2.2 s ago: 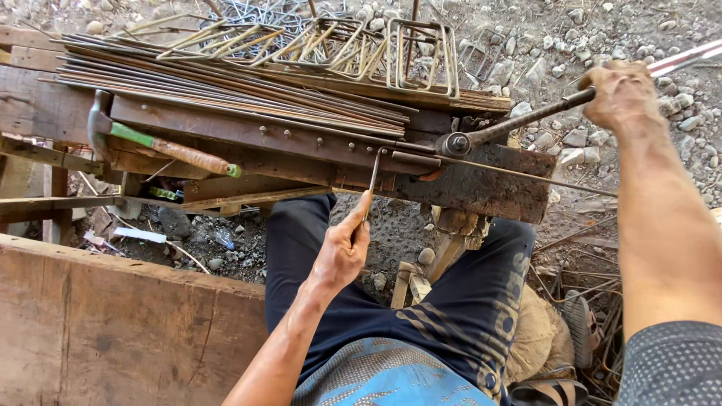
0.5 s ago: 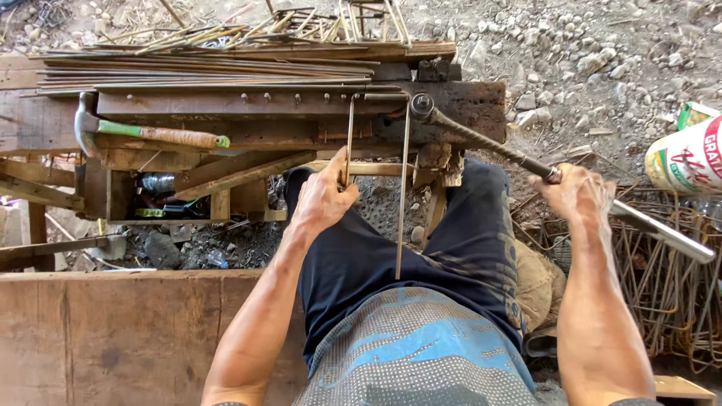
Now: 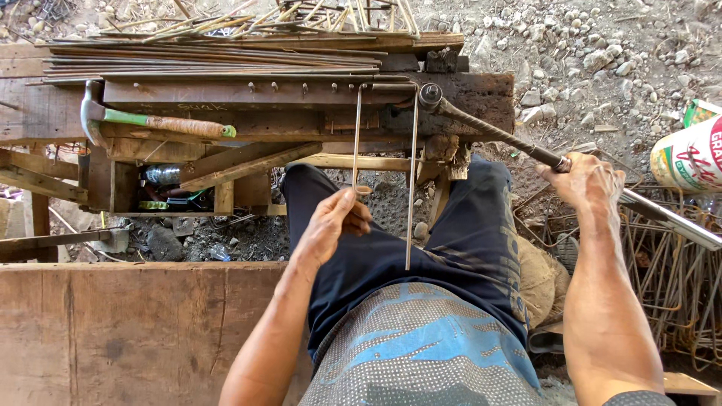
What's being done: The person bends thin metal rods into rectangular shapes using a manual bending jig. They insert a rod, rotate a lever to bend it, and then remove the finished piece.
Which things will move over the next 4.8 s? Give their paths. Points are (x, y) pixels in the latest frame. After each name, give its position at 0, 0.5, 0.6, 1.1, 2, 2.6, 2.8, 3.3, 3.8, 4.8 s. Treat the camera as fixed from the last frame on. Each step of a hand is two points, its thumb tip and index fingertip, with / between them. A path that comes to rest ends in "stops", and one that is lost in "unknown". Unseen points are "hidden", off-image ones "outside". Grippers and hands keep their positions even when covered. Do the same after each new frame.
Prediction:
long metal bending lever: (564, 166) (563, 171) (559, 177) (565, 158) outside stops
thin metal rod: (389, 86) (390, 86) (389, 85) (390, 84) (394, 66) (390, 69) (389, 70) (390, 66) (393, 17) (375, 66)
left hand: (352, 192)/(371, 193) (405, 231)/(415, 231) (397, 230)/(407, 230) (422, 238)/(426, 231) (413, 149)/(428, 159) outside outside outside (404, 36)/(418, 39) (311, 99)/(335, 93)
right hand: (533, 165)/(554, 169) (536, 173)/(556, 177) (536, 179)/(556, 189) (541, 161)/(560, 164) (446, 99)/(437, 97) outside outside outside outside (599, 29)/(564, 40)

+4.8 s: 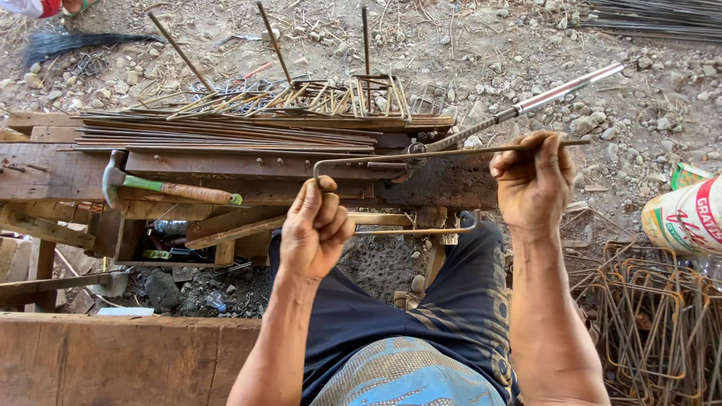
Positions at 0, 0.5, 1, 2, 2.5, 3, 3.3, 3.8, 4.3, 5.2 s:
long metal bending lever: (519, 109) (519, 109) (519, 109) (519, 109) (519, 109) (493, 82) (507, 87) (523, 93) (556, 174) (546, 249)
thin metal rod: (367, 161) (368, 177) (340, 166) (340, 164) (343, 165) (338, 166) (343, 167) (350, 185) stops
left hand: (310, 186)/(331, 182) (333, 220)/(335, 195) (302, 193)/(297, 175) (307, 193)/(304, 170) (310, 194)/(305, 171) (312, 196)/(299, 174) (315, 197)/(296, 173) (402, 219)/(398, 218) stops
right hand: (557, 141)/(529, 146) (521, 158)/(500, 158) (457, 163)/(443, 162) (456, 160)/(458, 153) (459, 148)/(458, 148) (504, 124)/(484, 105) (499, 122)/(511, 125) (501, 126)/(515, 132) (525, 180)/(541, 193) (525, 245)/(533, 244)

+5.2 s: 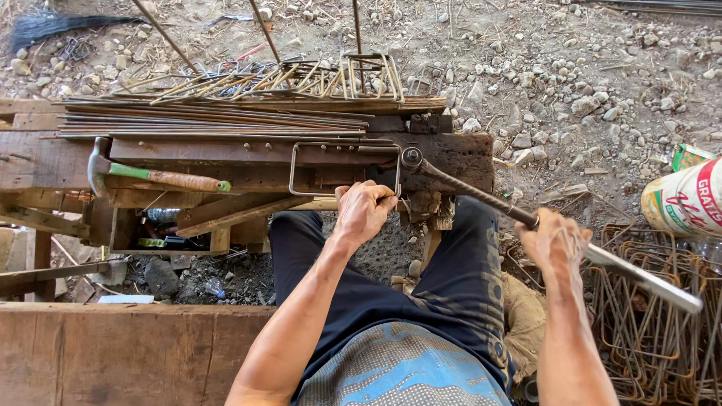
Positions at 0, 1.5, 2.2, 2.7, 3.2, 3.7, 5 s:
long metal bending lever: (546, 227) (554, 187) (551, 184) (550, 181) (541, 136) (505, 90) (501, 93)
thin metal rod: (345, 169) (353, 172) (336, 123) (370, 185) (370, 193) stops
left hand: (395, 200)/(396, 201) (314, 202)/(326, 140) (321, 157)/(340, 152) (399, 253)/(394, 221) (398, 254)/(393, 215) (401, 255)/(397, 217) (401, 208)/(378, 167)
right hand: (524, 226)/(532, 224) (537, 182)/(542, 194) (532, 183)/(539, 187) (531, 180)/(538, 185) (526, 133)/(535, 148) (494, 101)/(506, 103) (494, 102)/(497, 102)

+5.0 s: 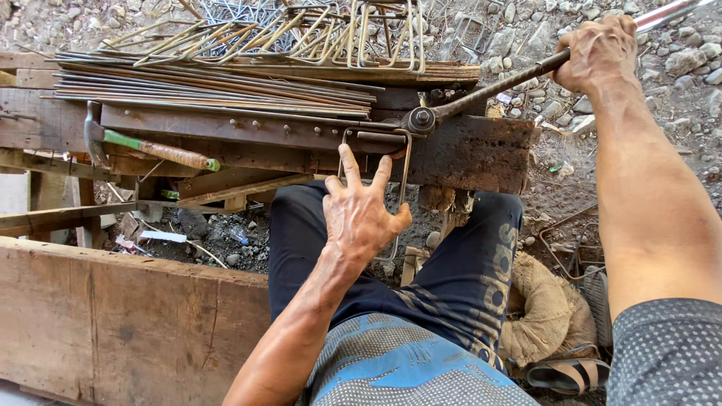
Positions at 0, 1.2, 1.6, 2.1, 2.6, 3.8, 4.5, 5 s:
long metal bending lever: (569, 55) (572, 242) (590, 218) (565, 262) (500, 295) (579, 243) (570, 69) (570, 69)
thin metal rod: (373, 194) (375, 192) (374, 187) (376, 190) (374, 189) (425, 233) (400, 309) (386, 303)
left hand: (406, 210)/(385, 157) (409, 208)/(378, 178) (406, 199)/(376, 160) (409, 199)/(378, 165) (405, 197)/(376, 165) (372, 303)/(395, 282) (363, 326)/(371, 323) (360, 326)/(365, 327)
right hand: (557, 66)/(561, 65) (529, 229)/(567, 253) (559, 216)/(574, 225) (533, 252)/(552, 265) (479, 294)/(497, 303) (543, 245)/(558, 239) (437, 277)/(383, 245) (383, 328)/(340, 254)

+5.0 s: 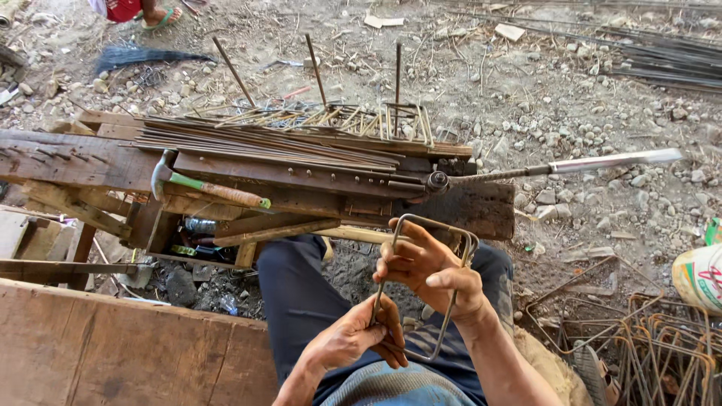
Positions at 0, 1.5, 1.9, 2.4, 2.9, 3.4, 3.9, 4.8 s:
thin metal rod: (423, 286) (226, 124) (177, 101) (195, 119) hidden hidden hidden hidden
left hand: (391, 328)/(396, 327) (197, 148)/(213, 144) (157, 103)/(152, 106) (186, 132)/(166, 117) (281, 153)/(279, 153) stops
right hand: (432, 284)/(400, 228) (429, 252)/(416, 249) (465, 265)/(455, 263) (461, 270)/(453, 269) (464, 283)/(458, 281) (473, 306)/(466, 303) (475, 314)/(472, 308) (437, 292)/(435, 290)

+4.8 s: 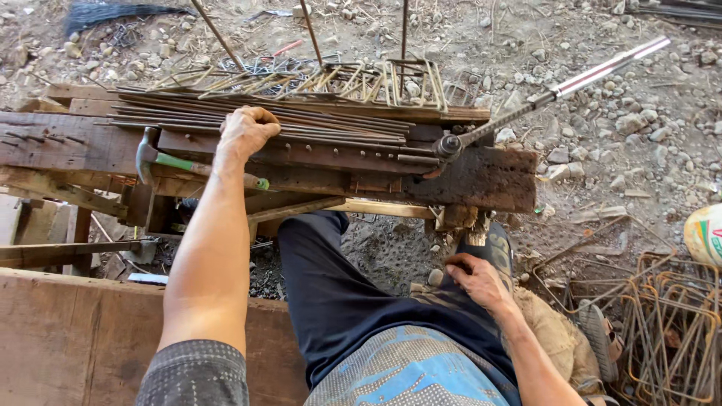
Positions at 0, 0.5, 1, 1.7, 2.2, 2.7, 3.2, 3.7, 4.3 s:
thin metal rod: (257, 123) (272, 113) (376, 169) (388, 189) (417, 155) (417, 151) (418, 152) (420, 151) (426, 155)
left hand: (278, 128)/(277, 123) (291, 109)/(291, 116) (419, 190)/(413, 186) (373, 189)/(364, 187) (348, 151)/(343, 149) (327, 139)/(322, 138) (319, 144)/(308, 134) stops
right hand: (447, 266)/(445, 263) (456, 271)/(453, 264) (506, 225)/(512, 223) (540, 220)/(544, 231) (507, 162)/(519, 174) (508, 152)/(515, 170) (505, 161)/(514, 171) (501, 163)/(515, 173) (521, 169)/(540, 183)

